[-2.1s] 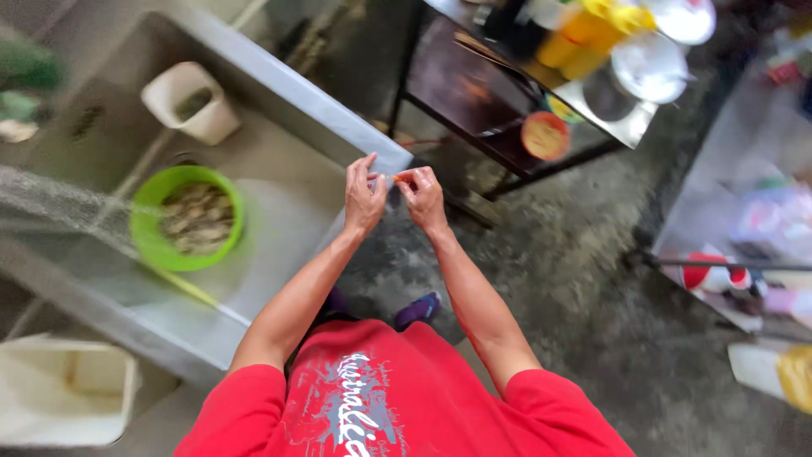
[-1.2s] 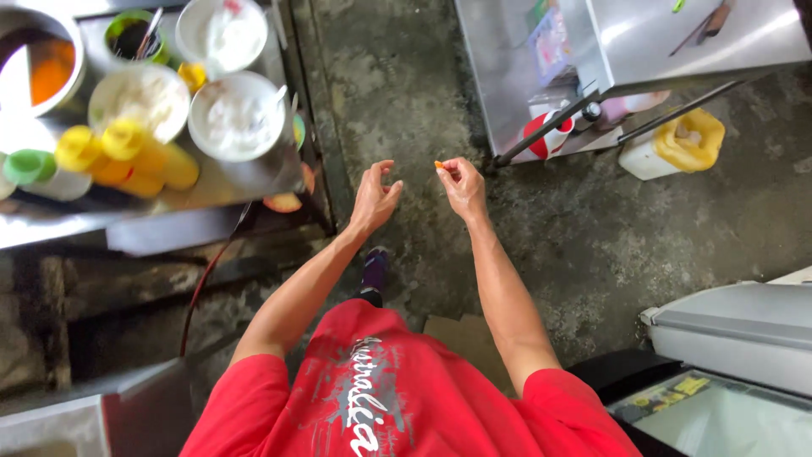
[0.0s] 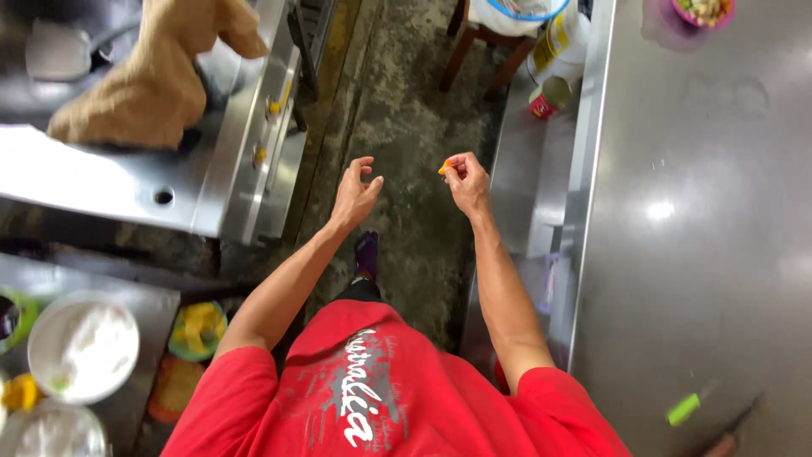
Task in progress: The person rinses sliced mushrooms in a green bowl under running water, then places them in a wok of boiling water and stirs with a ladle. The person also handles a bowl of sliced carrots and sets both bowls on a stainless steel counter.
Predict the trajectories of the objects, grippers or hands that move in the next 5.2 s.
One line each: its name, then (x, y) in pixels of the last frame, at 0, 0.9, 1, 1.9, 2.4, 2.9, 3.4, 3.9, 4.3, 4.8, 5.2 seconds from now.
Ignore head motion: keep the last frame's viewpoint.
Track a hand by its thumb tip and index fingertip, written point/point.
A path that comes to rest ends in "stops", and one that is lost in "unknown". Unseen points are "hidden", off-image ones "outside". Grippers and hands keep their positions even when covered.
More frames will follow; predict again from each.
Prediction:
small orange carrot slice: (445, 168) outside outside outside outside outside hidden hidden hidden hidden hidden
left hand: (379, 180)/(368, 160) outside outside outside outside outside outside outside outside outside outside
right hand: (448, 171)/(449, 168) outside outside outside outside outside outside outside outside outside outside

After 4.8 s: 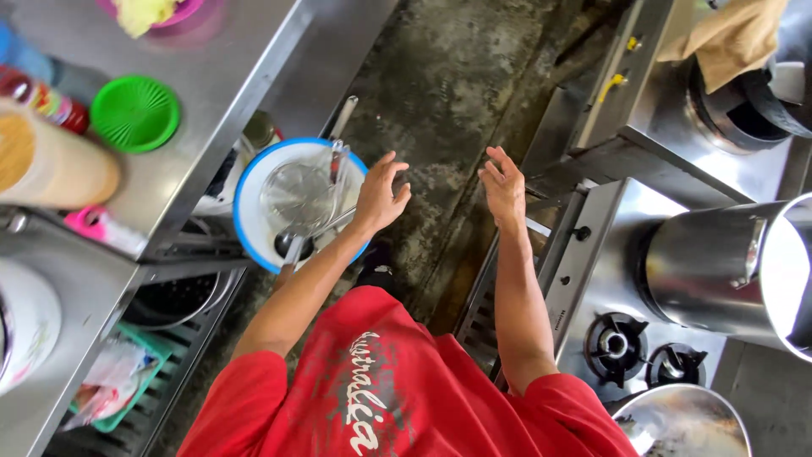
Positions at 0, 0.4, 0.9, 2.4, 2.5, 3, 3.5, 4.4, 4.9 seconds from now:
left hand: (407, 186)/(403, 166) (447, 96)/(444, 71) outside outside outside outside outside outside outside
right hand: (483, 171)/(489, 148) (506, 87)/(512, 68) outside outside outside outside outside outside outside

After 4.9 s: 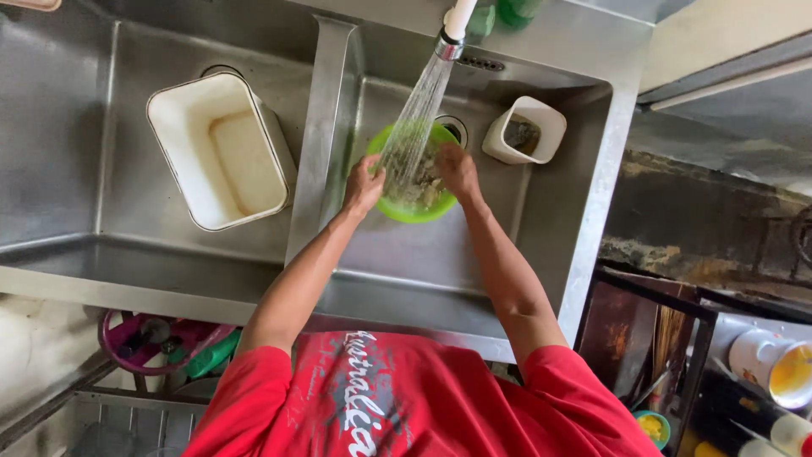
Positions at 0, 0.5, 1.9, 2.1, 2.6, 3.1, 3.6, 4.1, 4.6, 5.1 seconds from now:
green bowl of sliced mushrooms: (412, 171) (415, 170) (415, 171) (417, 172) (415, 177) (420, 180) (426, 177) (428, 175) (431, 173) (435, 172)
left hand: (384, 169)/(377, 155) (379, 171)/(367, 151) (382, 193)/(379, 186) (386, 192)/(383, 184) (383, 199)/(381, 190) (388, 201)/(385, 193) (394, 199)/(394, 190) (399, 198)/(397, 193) (405, 196)/(406, 193) (410, 197)/(409, 196)
right hand: (439, 151)/(441, 144) (473, 63)/(489, 32) (418, 175)/(438, 143) (419, 175)/(439, 145) (419, 178)/(436, 149) (426, 183)/(444, 153) (432, 179)/(455, 150) (433, 178)/(458, 151) (435, 177)/(461, 151) (437, 177)/(467, 149)

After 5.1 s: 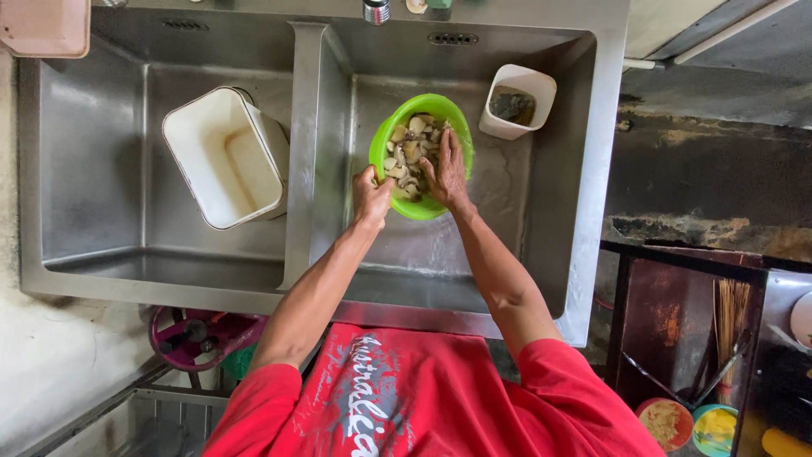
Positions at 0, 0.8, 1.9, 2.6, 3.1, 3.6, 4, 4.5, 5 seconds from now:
green bowl of sliced mushrooms: (421, 156) (414, 146) (399, 118) (393, 127) (400, 119) (397, 122) (389, 120) (372, 127) (383, 128)
green tap handle: (439, 4) (439, 4) outside stops
left hand: (392, 180)/(390, 179) (374, 177)/(372, 167) (357, 155)/(357, 145) (357, 168)/(357, 158) (362, 160)/(363, 150) (357, 159)/(356, 152) (352, 161)/(349, 154) (340, 171)/(339, 162) (347, 170)/(347, 159)
right hand: (423, 160)/(449, 129) (426, 160)/(428, 119) (433, 0)/outside (400, 108)/(385, 92) (389, 88)/(380, 91) (449, 21)/outside (450, 3)/outside stops

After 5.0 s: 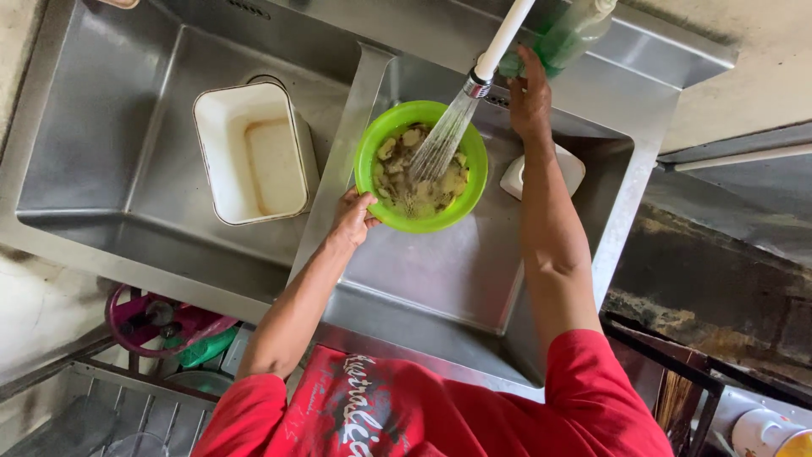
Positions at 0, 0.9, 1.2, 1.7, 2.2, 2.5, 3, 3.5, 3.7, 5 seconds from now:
green bowl of sliced mushrooms: (420, 166) (427, 169) (431, 173) (468, 194) (547, 329) outside outside outside outside outside
left hand: (374, 197)/(375, 186) (380, 198)/(380, 186) (383, 201)/(384, 188) (412, 207)/(417, 195) (488, 310)/(499, 297) (517, 438)/(528, 423) outside outside outside outside
right hand: (515, 81)/(521, 47) (511, 73)/(524, 48) (514, 62)/(528, 55) (496, 245)/(500, 237) (531, 388)/(547, 379) outside outside outside outside outside

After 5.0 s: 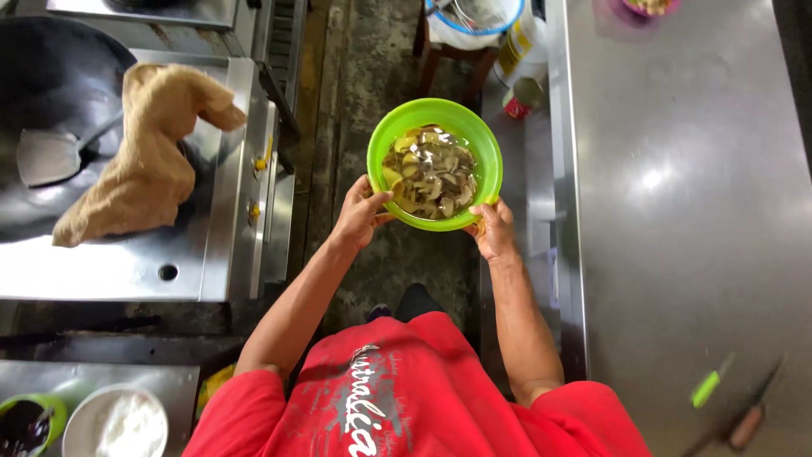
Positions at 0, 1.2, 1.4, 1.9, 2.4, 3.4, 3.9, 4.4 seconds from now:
green bowl of sliced mushrooms: (434, 164) outside outside outside outside outside outside outside
left hand: (390, 192)/(387, 178) outside outside outside outside outside outside outside
right hand: (475, 206)/(477, 193) outside outside outside outside outside outside outside

